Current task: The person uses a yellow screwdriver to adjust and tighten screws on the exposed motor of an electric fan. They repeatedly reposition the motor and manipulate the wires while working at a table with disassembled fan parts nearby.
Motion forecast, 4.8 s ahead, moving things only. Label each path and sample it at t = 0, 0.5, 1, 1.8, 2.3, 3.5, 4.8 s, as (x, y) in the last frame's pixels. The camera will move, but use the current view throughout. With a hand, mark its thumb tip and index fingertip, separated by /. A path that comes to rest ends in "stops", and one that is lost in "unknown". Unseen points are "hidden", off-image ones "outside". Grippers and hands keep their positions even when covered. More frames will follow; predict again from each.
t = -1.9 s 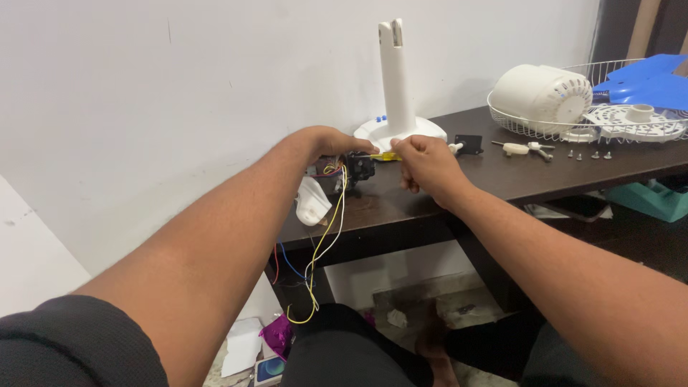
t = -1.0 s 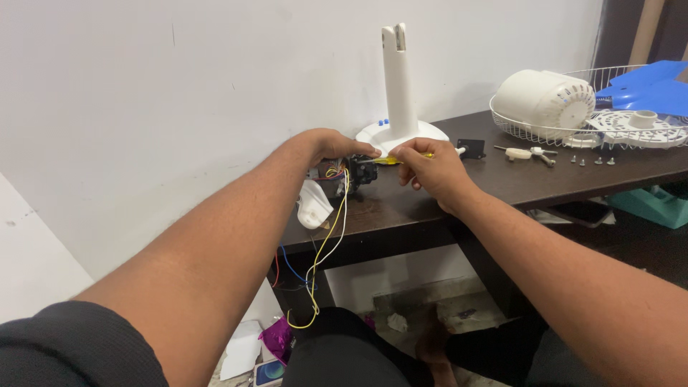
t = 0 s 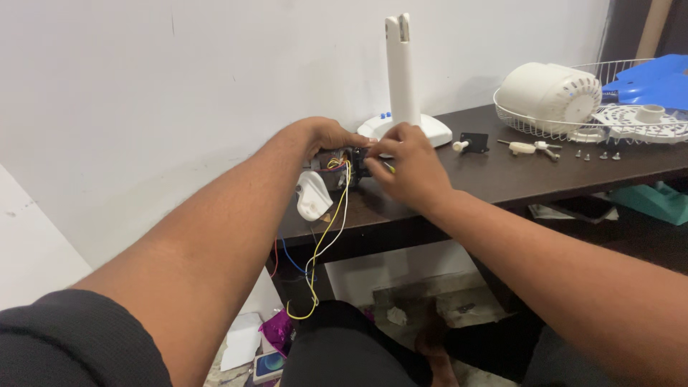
left hand: (375, 144)/(358, 153) (371, 148)/(357, 155) (372, 144)/(359, 154) (370, 144)/(359, 153) (370, 143)/(358, 151) (366, 140)/(353, 148) (367, 125)/(356, 150)
right hand: (373, 164)/(374, 158) (361, 160)/(363, 147) (360, 159)/(366, 146) (362, 152)/(368, 145) (385, 136)/(391, 137) (558, 166)/(570, 163) (402, 176)/(411, 173)

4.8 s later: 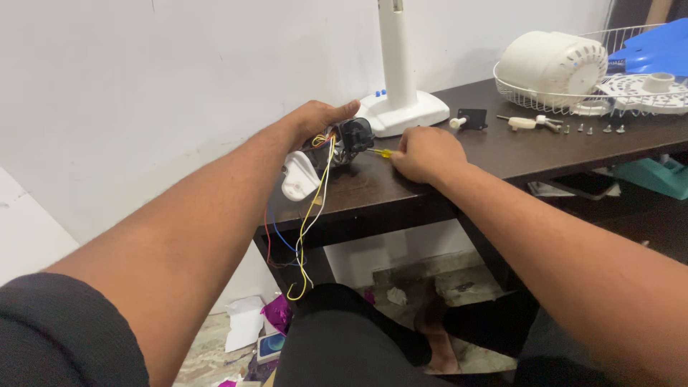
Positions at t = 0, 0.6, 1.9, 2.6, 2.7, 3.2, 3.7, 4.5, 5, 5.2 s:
yellow screwdriver: (386, 154) (394, 144) (374, 130) (374, 134) (373, 133) (375, 137) (378, 144) (374, 149) (381, 150) (383, 145)
left hand: (359, 105)/(349, 133) (347, 103)/(328, 127) (361, 120)/(348, 130) (363, 120)/(352, 131) (363, 120)/(352, 131) (364, 120)/(354, 130) (368, 129)/(353, 136) stops
right hand: (396, 157)/(406, 154) (404, 137)/(405, 149) (382, 121)/(387, 128) (373, 123)/(382, 133) (373, 125)/(381, 133) (376, 124)/(384, 137) (379, 138)/(384, 147) (377, 145)/(378, 148) (386, 136)/(389, 159) (379, 147)/(382, 147)

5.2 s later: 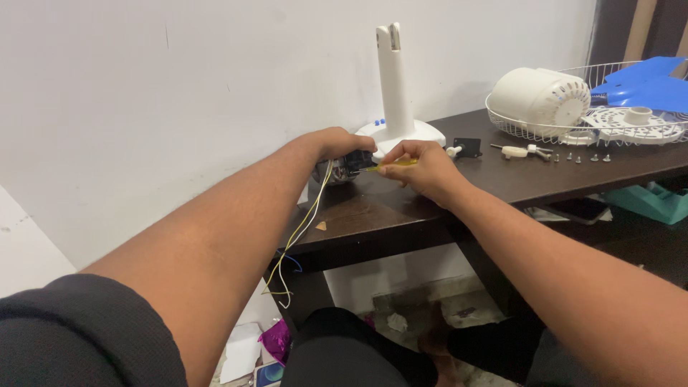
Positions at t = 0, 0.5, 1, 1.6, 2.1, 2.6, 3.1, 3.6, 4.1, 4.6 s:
right hand: (382, 169)/(384, 168) (382, 161)/(386, 162) (383, 155)/(384, 167) (382, 166)/(386, 171) (382, 175)/(382, 176) (388, 153)/(393, 169) (384, 153)/(389, 165) stops

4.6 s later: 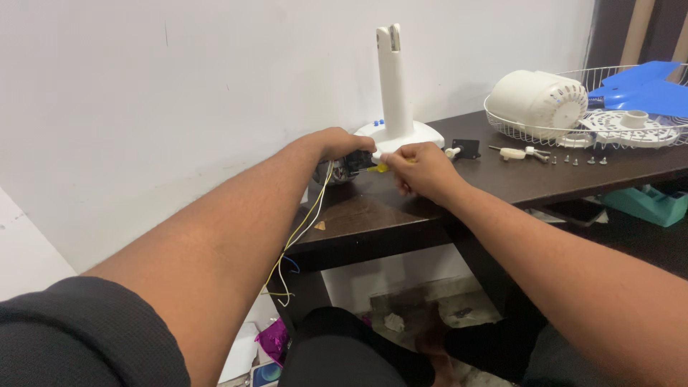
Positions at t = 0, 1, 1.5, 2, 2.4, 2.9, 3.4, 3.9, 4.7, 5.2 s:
yellow screwdriver: (383, 167) (385, 165) (384, 167) (396, 159) (397, 173) (404, 174) stops
right hand: (384, 158)/(389, 174) (385, 169)/(380, 164) (383, 163)/(390, 168) (397, 153)/(399, 157) (389, 180)/(392, 178) (357, 174)/(369, 182) (352, 168)/(357, 172) (353, 170)/(358, 182) (357, 169)/(362, 180) (365, 164)/(374, 168)

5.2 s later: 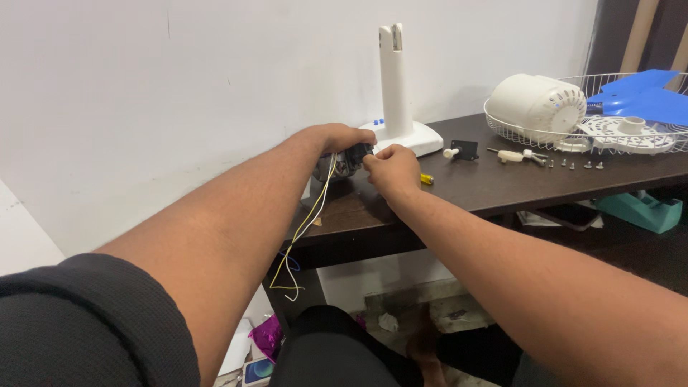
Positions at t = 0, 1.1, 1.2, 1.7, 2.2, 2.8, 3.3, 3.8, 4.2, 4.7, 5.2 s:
right hand: (367, 163)/(375, 167) (385, 153)/(389, 154) (398, 152)/(404, 156) (547, 179)/(551, 174) (531, 196)/(541, 194) (509, 190)/(533, 190) (504, 186)/(535, 181) stops

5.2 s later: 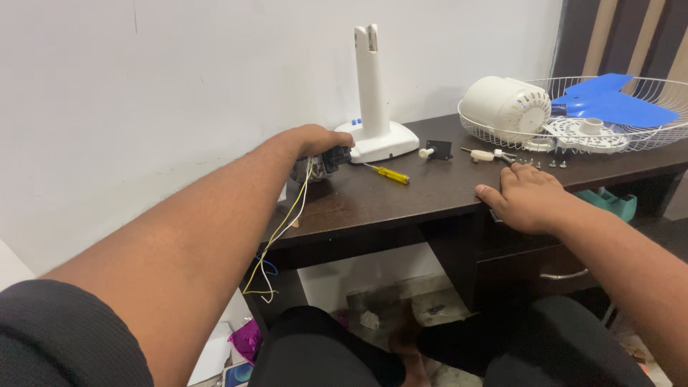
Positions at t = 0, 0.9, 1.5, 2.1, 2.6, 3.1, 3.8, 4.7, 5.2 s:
black gearbox housing: (337, 156) (340, 158) (339, 158) (343, 159) (379, 128) (421, 127) (452, 119) (458, 134) (458, 134)
left hand: (352, 147)/(333, 149) (353, 148)/(335, 155) (356, 122)/(333, 143) (353, 128)/(334, 147) (354, 130)/(331, 146) (353, 134)/(332, 150) (349, 137)/(328, 145) (339, 150)/(330, 150) (338, 150)/(330, 148)
right hand: (480, 188)/(508, 177) (327, 176)/(353, 164) (333, 177)/(352, 163) (338, 173)/(347, 174) (375, 129)/(386, 131) (422, 120)/(431, 123) (455, 119)/(469, 118) (386, 133)/(390, 131) (357, 183)/(366, 170)

